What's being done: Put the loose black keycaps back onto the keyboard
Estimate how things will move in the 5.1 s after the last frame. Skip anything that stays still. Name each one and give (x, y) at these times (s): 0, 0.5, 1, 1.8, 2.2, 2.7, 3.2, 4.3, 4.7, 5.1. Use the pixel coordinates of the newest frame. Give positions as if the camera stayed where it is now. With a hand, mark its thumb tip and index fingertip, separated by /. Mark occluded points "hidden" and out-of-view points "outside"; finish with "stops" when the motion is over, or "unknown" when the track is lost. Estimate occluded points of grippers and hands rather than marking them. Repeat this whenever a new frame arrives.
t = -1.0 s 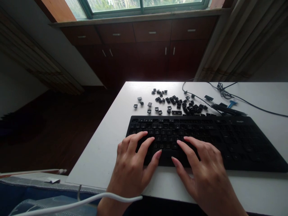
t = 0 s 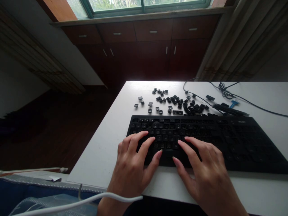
long black cleaning brush: (230, 110) (230, 110) (230, 110) (230, 110) (230, 110) (230, 110) (230, 110) (232, 109) (238, 104) (239, 105)
left hand: (155, 151)/(155, 138) (155, 151)/(155, 138) (155, 152)/(155, 138) (160, 156)/(159, 136) (164, 159)/(166, 141) (162, 158)/(165, 140) (163, 157)/(166, 141) (162, 157)/(167, 140) (159, 154)/(166, 138) (157, 154)/(165, 137)
right hand: (180, 159)/(180, 143) (180, 158)/(181, 143) (179, 158)/(180, 143) (179, 159)/(180, 143) (179, 159)/(180, 143) (179, 159)/(180, 143) (182, 160)/(183, 142) (217, 110)/(216, 104) (223, 110)/(224, 100) (224, 114)/(224, 103)

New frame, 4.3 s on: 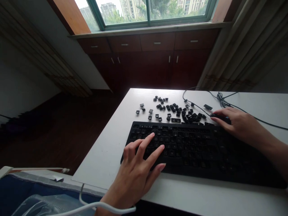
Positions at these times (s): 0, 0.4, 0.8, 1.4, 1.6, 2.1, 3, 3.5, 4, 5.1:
left hand: (158, 163)/(163, 147) (156, 160)/(163, 145) (154, 160)/(162, 145) (141, 108)/(143, 101) (140, 108)/(142, 103) (145, 134)/(149, 121) (148, 162)/(151, 147) (147, 161)/(149, 145) (148, 161)/(150, 146) (147, 160)/(147, 141)
right hand: (213, 120)/(213, 114) (218, 121)/(219, 111) (219, 125)/(218, 114) (219, 126)/(216, 116) (217, 125)/(214, 116) (216, 124)/(212, 114) (161, 170)/(157, 151) (164, 168)/(165, 150) (168, 171)/(167, 156) (163, 168)/(163, 148)

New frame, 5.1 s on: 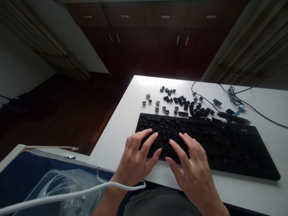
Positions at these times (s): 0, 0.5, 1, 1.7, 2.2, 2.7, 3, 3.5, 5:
left hand: (156, 150)/(157, 134) (153, 146)/(144, 128) (156, 150)/(154, 133) (156, 149)/(157, 135) (156, 149)/(159, 139) (156, 149)/(160, 139) (156, 150)/(159, 139) (151, 142)/(154, 131) (162, 170)/(167, 169)
right hand: (171, 159)/(172, 142) (171, 159)/(168, 145) (171, 158)/(171, 141) (171, 158)/(171, 144) (172, 156)/(170, 145) (172, 157)/(170, 145) (172, 157)/(170, 145) (173, 158)/(173, 143) (177, 172)/(167, 167)

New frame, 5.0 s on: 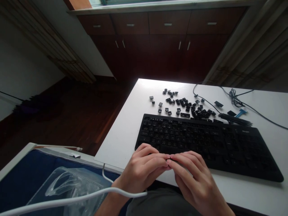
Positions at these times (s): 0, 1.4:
left hand: (165, 167)/(169, 166) (164, 150)/(164, 137)
right hand: (179, 169)/(169, 164) (174, 157)/(171, 143)

